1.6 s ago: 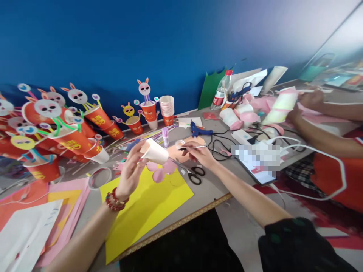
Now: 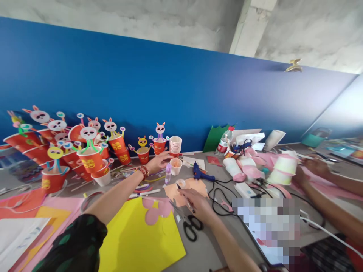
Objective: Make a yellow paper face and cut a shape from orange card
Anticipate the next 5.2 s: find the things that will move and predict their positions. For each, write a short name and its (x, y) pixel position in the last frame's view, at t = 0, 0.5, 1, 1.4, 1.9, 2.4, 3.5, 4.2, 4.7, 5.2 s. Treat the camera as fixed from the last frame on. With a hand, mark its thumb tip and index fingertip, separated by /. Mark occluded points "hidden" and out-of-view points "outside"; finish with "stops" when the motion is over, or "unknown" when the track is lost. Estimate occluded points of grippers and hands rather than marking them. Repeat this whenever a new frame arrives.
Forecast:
black pen: (185, 196) (183, 196) (172, 201) stops
yellow paper sheet: (139, 238) (139, 238) (139, 238) (139, 238) (139, 238) (128, 249) (152, 249) (107, 227) (97, 232) (77, 246)
left hand: (168, 163)/(173, 159) (157, 209)/(162, 207) (149, 250)/(150, 222) (146, 264)/(151, 223) (146, 258)/(149, 222) (134, 233)/(139, 210) (127, 204)/(138, 206) unknown
right hand: (186, 201)/(178, 192) (184, 197)/(178, 192) (195, 196)/(186, 188) (181, 252)/(176, 234) (184, 241)/(184, 222) (176, 234)/(175, 218) (199, 236)/(195, 218) (183, 238)/(183, 229) (166, 268)/(164, 265) (191, 227)/(192, 226)

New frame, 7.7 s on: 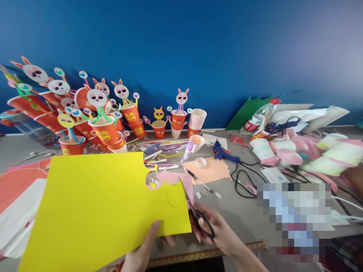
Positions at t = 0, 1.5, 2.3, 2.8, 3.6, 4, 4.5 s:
yellow paper sheet: (108, 206) (116, 189) (128, 181) (132, 175) (134, 170) (135, 170) (140, 171)
black-handled scissors: (194, 211) (214, 234) (213, 234) (216, 245) (213, 245) stops
left hand: (159, 221)/(161, 222) (158, 216)/(167, 252) (159, 210)/(163, 243) (156, 209)/(157, 235) (153, 206)/(153, 232) (153, 206)/(152, 230) (153, 210)/(155, 230)
right hand: (199, 217)/(193, 221) (207, 226)/(205, 231) (207, 228)/(208, 233) (210, 233)/(212, 237) (210, 236)/(213, 238) (210, 235)/(214, 238) (211, 238)/(213, 239)

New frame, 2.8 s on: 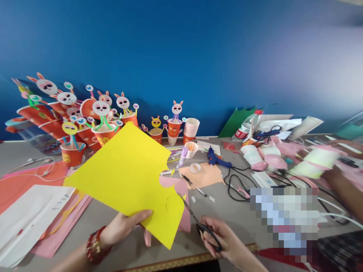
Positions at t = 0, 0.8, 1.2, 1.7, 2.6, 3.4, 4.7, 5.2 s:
yellow paper sheet: (130, 178) (132, 173) (133, 173) (138, 174) (147, 169) (155, 169) hidden (165, 172)
left hand: (152, 209)/(153, 236) (150, 208)/(149, 234) (150, 207)/(148, 232) (149, 211)/(151, 231) (151, 200)/(153, 212) (151, 197)/(152, 205) unknown
right hand: (202, 231)/(205, 237) (202, 234)/(207, 238) (202, 233)/(207, 238) (203, 236)/(207, 240) (195, 223)/(206, 232) (196, 227)/(204, 232) (194, 227)/(203, 231) (195, 231)/(204, 234)

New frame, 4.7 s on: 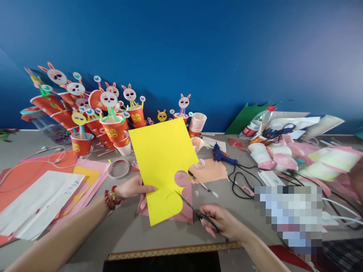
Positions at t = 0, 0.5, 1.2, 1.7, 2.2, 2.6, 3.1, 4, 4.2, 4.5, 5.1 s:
yellow paper sheet: hidden (170, 165) (172, 165) (172, 165) (175, 166) (176, 166) (180, 169) (185, 172) stops
black-handled scissors: (198, 213) (200, 219) (195, 217) (195, 216) (195, 217) (195, 217) (193, 218) (191, 220) stops
right hand: (197, 219)/(205, 224) (198, 223)/(207, 226) (195, 225)/(204, 228) (194, 223)/(203, 226) (194, 221)/(204, 225) (194, 223)/(205, 222) (192, 226)/(202, 224) (190, 224)/(200, 225) stops

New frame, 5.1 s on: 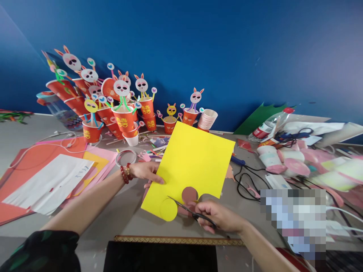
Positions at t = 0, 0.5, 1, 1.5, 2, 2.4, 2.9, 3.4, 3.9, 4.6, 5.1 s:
yellow paper sheet: (193, 167) (196, 169) (196, 173) (190, 182) (192, 188) (193, 189) (194, 183) stops
black-handled scissors: (195, 215) (195, 215) (196, 218) (184, 233) (178, 230) (179, 227) (181, 207) (180, 205) stops
left hand: (163, 185)/(163, 187) (164, 186)/(163, 188) (164, 186)/(166, 188) (157, 186)/(167, 184) (152, 203)/(163, 196) (166, 197)/(170, 202) (168, 190)/(173, 188) stops
right hand: (194, 218)/(203, 220) (195, 217)/(204, 219) (195, 218)/(202, 222) (184, 249)/(196, 243) (177, 237)/(182, 246) (178, 228)/(176, 241) (182, 209)/(180, 221) (181, 207)/(181, 218) (181, 205)/(181, 216) (181, 208)/(184, 218) (179, 208)/(186, 218)

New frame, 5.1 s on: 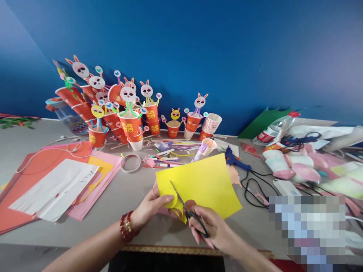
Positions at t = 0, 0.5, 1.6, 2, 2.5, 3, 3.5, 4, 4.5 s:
yellow paper sheet: (200, 187) (199, 186) (201, 194) (200, 194) (199, 194) (200, 192) (199, 190) (204, 200) (203, 200)
black-handled scissors: (188, 211) (187, 210) (189, 206) (188, 204) (189, 204) (189, 203) (189, 204) (190, 210) (190, 209)
left hand: (175, 196)/(180, 197) (175, 198)/(181, 199) (174, 198)/(180, 196) (174, 197)/(180, 195) (175, 197)/(180, 195) (175, 197)/(180, 195) (174, 196)/(179, 197) (168, 186)/(173, 189) (167, 185)/(174, 189)
right hand: (187, 216)/(193, 227) (187, 216)/(189, 224) (189, 209)/(192, 220) (189, 207)/(190, 218) (192, 205)/(193, 217) (191, 206)/(193, 217) (192, 209)/(192, 217) (189, 214)/(194, 224) (191, 213)/(197, 222)

